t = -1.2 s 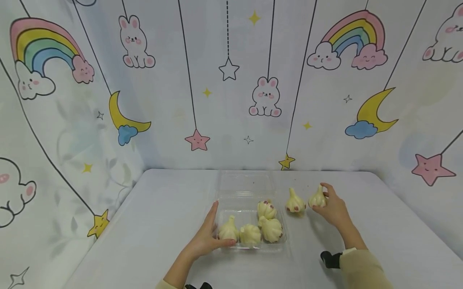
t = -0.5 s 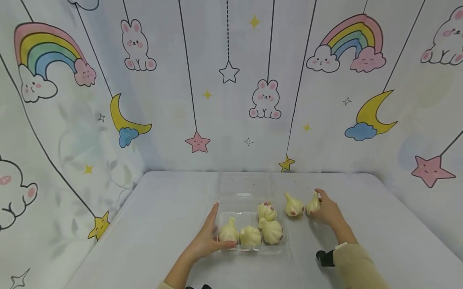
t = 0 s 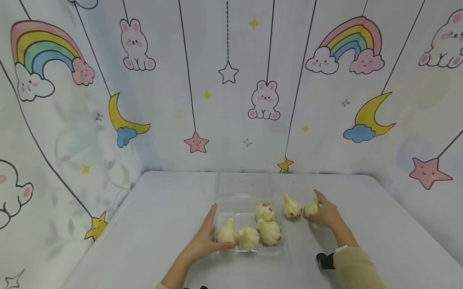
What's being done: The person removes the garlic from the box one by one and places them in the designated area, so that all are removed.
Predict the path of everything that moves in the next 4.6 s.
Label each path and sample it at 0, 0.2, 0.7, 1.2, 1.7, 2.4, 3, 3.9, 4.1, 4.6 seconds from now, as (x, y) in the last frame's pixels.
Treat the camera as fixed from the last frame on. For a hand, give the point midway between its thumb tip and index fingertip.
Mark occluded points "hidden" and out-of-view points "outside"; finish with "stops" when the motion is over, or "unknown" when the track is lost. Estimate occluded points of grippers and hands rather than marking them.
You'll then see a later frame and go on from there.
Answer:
right hand: (316, 205) (315, 204) (315, 204) (314, 199) (305, 197) (287, 198) (274, 201) (264, 205) (263, 206) (263, 210)

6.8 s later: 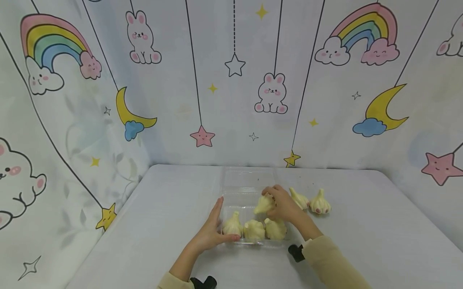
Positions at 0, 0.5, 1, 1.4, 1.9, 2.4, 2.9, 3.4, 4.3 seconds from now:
garlic bulb: (265, 204) (268, 199) (273, 197) (279, 195) (290, 194) (300, 195) (311, 194) (326, 194) (340, 198)
right hand: (268, 205) (270, 201) (275, 198) (281, 196) (290, 193) (300, 194) (311, 195) (328, 195) (344, 198)

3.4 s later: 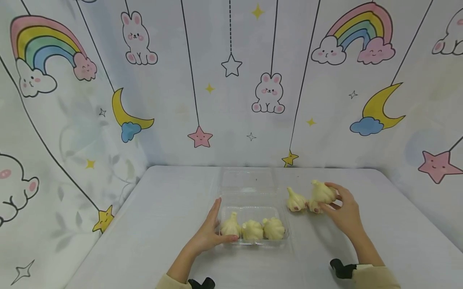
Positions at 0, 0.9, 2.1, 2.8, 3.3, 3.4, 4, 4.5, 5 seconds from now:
garlic bulb: (323, 193) (337, 197) (339, 202) stops
right hand: (326, 195) (341, 198) (344, 203) (343, 204) (344, 202) (345, 203) (348, 201) (342, 198) (326, 198)

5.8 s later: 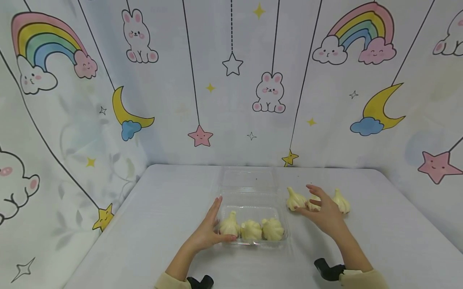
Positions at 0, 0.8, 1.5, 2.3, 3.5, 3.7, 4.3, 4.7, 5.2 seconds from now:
right hand: (304, 198) (283, 199) (262, 204) (244, 210) (231, 220) (230, 222) (227, 220) stops

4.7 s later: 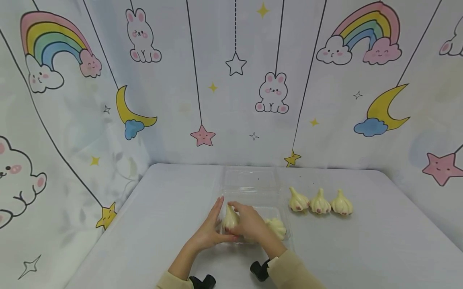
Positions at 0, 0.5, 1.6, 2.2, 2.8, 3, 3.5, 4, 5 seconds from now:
garlic bulb: (231, 219) (230, 219) (235, 213) (240, 210) (247, 209) (251, 208) (261, 208) (272, 206) (294, 209)
right hand: (229, 218) (229, 218) (233, 212) (237, 209) (245, 207) (248, 206) (259, 205) (271, 204) (293, 206)

